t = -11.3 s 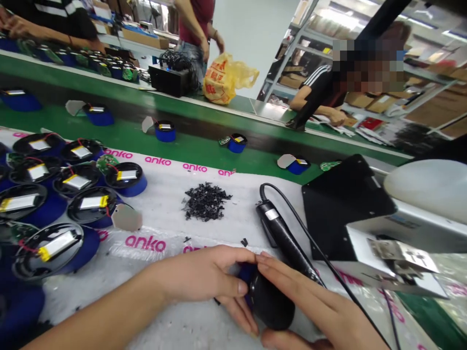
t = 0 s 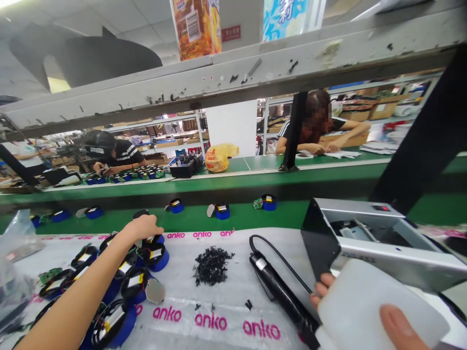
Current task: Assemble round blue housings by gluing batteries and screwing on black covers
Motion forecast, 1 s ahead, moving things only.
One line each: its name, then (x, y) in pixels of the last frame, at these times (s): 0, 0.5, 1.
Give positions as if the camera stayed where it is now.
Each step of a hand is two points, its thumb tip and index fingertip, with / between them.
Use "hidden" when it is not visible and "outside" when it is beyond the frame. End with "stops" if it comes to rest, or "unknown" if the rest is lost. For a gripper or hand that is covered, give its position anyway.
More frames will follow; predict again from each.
round blue housing with battery and wired disc: (176, 206) (178, 202) (245, 324)
left hand: (162, 228)/(159, 225) (183, 204)/(181, 198) outside/(265, 307)

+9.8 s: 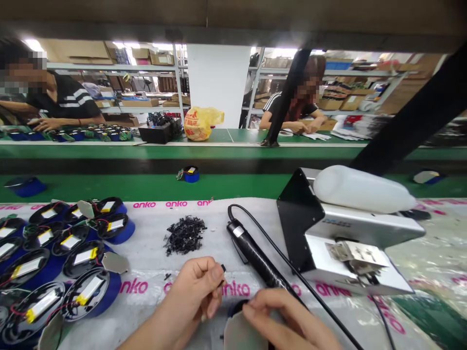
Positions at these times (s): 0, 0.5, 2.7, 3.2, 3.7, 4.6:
left hand: (227, 262)/(215, 291) (233, 270)/(222, 294) (257, 311)/(261, 302) (257, 312)/(262, 303) (257, 310)/(265, 297) (244, 305)/(262, 296)

